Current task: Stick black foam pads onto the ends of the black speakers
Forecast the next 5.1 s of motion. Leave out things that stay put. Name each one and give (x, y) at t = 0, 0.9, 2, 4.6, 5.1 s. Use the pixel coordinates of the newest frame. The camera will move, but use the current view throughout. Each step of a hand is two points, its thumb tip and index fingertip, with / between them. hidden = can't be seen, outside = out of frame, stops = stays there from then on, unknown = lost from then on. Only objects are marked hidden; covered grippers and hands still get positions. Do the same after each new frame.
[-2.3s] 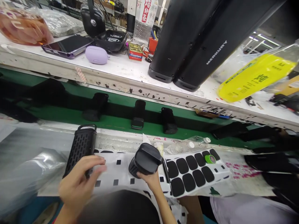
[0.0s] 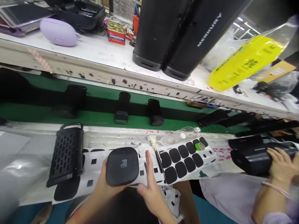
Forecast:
black speaker with handle: (67, 154) (67, 152) (74, 146) stops
black speaker with handle: hidden (128, 172) (144, 184) hidden hidden
black foam pad with square hole: (67, 189) (67, 189) (67, 189) hidden (106, 172)
right hand: (132, 183)/(144, 154) (126, 192)/(141, 153) (141, 205)/(163, 167) unknown

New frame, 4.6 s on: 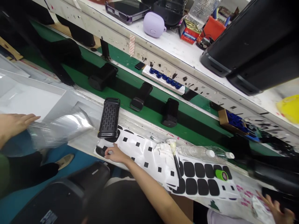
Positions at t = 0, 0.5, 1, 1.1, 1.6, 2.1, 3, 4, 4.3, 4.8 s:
black speaker with handle: hidden hidden hidden (145, 169) (149, 169) (151, 173) (151, 172) (152, 169) (154, 169) (156, 167)
black foam pad with square hole: hidden (126, 150) (173, 164) (169, 172) (145, 176) (148, 179) (148, 180) (168, 180) (164, 196) (153, 174)

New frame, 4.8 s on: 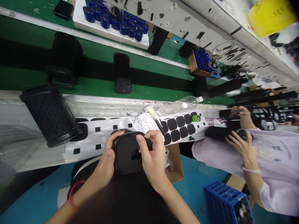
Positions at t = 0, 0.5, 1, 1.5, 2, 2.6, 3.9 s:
black foam pad with square hole: (133, 154) (132, 153) (132, 154) (131, 154) (131, 153) (131, 153) (125, 153)
left hand: (107, 149)/(120, 134) (107, 149)/(120, 133) (107, 149)/(121, 133) (109, 150)/(122, 133) (124, 158)/(122, 133) (123, 155)/(120, 132) (118, 132)/(123, 130)
right hand: (139, 136)/(144, 140) (136, 136)/(142, 140) (137, 135)/(143, 139) (136, 136)/(142, 139) (135, 135)/(141, 139) (137, 150)/(138, 138) (134, 171)/(138, 124)

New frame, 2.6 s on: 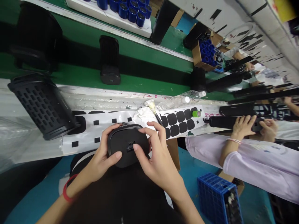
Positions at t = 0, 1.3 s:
left hand: (121, 149)/(118, 126) (116, 126)/(122, 124)
right hand: (136, 145)/(138, 132) (133, 166)/(138, 118)

